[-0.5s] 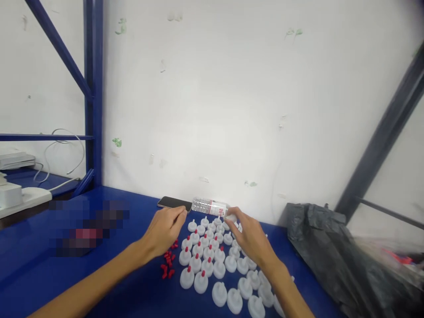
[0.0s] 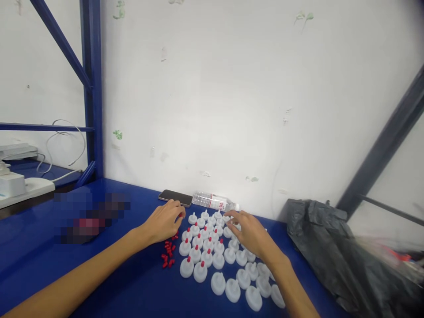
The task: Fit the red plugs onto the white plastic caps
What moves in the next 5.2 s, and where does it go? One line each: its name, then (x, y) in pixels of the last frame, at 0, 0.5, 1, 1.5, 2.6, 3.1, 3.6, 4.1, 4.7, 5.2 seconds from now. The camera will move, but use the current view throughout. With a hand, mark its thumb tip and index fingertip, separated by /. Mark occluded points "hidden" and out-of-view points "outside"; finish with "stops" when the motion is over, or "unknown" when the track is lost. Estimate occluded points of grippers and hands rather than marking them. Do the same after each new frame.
white plastic cap: (229, 221) (226, 238) hidden hidden hidden hidden hidden hidden hidden hidden
white plastic cap: (214, 237) (214, 237) (214, 237) (213, 234) (207, 229) (207, 223) (206, 225) (210, 217) (218, 230) (214, 236)
left hand: (187, 220)/(183, 219) (183, 219)/(184, 223) (186, 224)/(184, 220) (188, 212)/(187, 214) (202, 227)/(196, 240) (205, 216)/(197, 232) (204, 220)/(191, 235) (198, 211)/(189, 228) (184, 218)/(181, 213) (181, 222)/(179, 216)
right hand: (229, 223)/(223, 219) (224, 228)/(221, 232) (222, 234)/(220, 237) (216, 229)/(216, 231) (202, 232)/(203, 224) (208, 224)/(202, 218) (202, 231)/(199, 217) (216, 218)/(212, 207) (219, 225)/(221, 226) (214, 233)/(213, 237)

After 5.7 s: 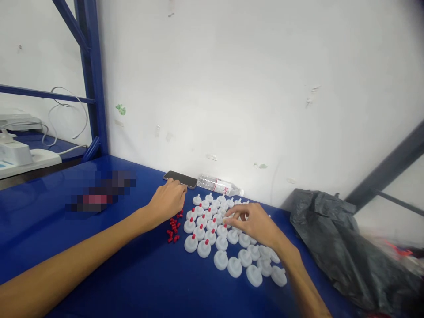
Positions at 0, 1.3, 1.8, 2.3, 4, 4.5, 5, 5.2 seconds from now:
white plastic cap: (222, 231) (214, 214) (240, 203) (223, 229) hidden (221, 231) stops
white plastic cap: (212, 225) (212, 225) (212, 225) (212, 225) (213, 214) (242, 199) (215, 223) (213, 223)
left hand: (187, 195)/(185, 192) (209, 213)/(205, 219) (191, 188)/(187, 194) (187, 197)/(184, 192) (209, 209)/(202, 222) (188, 187)/(184, 183) (182, 196)/(179, 191) (180, 198)/(178, 192)
right hand: (222, 219)/(224, 220) (207, 218)/(211, 211) (237, 201)/(238, 202) (222, 225)/(223, 229) (209, 218)/(206, 202) (239, 201)/(240, 196) (214, 219)/(214, 221) (213, 220)/(212, 222)

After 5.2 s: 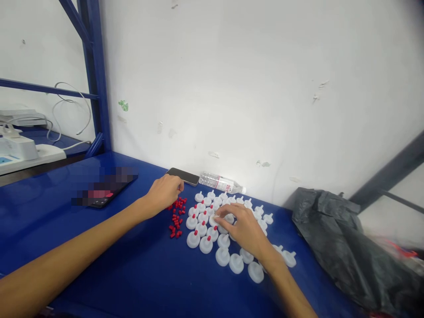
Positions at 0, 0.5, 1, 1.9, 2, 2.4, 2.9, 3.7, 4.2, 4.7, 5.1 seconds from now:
white plastic cap: (213, 233) (213, 233) (213, 233) (219, 216) (219, 217) (217, 211) (260, 195) (214, 233) (212, 235) stops
white plastic cap: (206, 245) (206, 245) (206, 245) (206, 245) (206, 245) (206, 245) (206, 245) (206, 245) (206, 245) (205, 247) (216, 217)
small red plug: (215, 228) (215, 228) (215, 228) (215, 213) hidden hidden hidden hidden hidden hidden hidden
small red plug: (209, 238) (209, 238) (209, 238) (209, 238) (209, 238) (209, 238) (209, 238) (209, 238) (209, 238) (209, 239) (214, 214)
left hand: (183, 194)/(180, 188) (182, 195)/(179, 189) (183, 196)/(181, 189) (214, 215)/(207, 217) (214, 215)/(207, 222) (214, 209)/(204, 219) (199, 178)/(192, 183) (181, 193)/(178, 188) (181, 191)/(179, 185) (187, 187)/(183, 180) (209, 211)/(205, 212)
right hand: (215, 217)/(214, 218) (217, 216)/(215, 221) (218, 220)/(215, 223) (216, 215)/(217, 216) (215, 217)/(215, 217) (214, 215)/(214, 203) (256, 194)/(254, 191) (217, 226)/(216, 232) (212, 232)/(212, 230) (204, 241)/(206, 242) (214, 217)/(217, 213)

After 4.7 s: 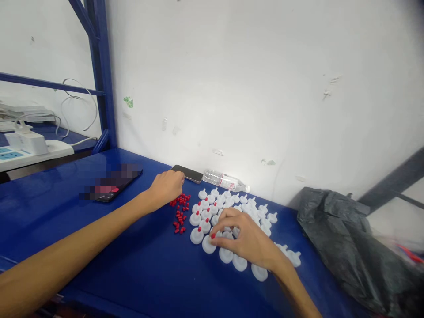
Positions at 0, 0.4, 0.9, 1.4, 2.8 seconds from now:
white plastic cap: (209, 244) (221, 214) (220, 214) (265, 195) (277, 228)
small red plug: (213, 236) (219, 211) (212, 209) hidden hidden
left hand: (190, 184)/(187, 177) (213, 208)/(209, 209) (215, 210)/(207, 217) (197, 175)/(191, 186) (183, 191)/(181, 183)
right hand: (208, 237)/(210, 239) (218, 214)/(221, 210) (214, 220)/(225, 215) (259, 193)/(260, 191) (275, 218)/(282, 221)

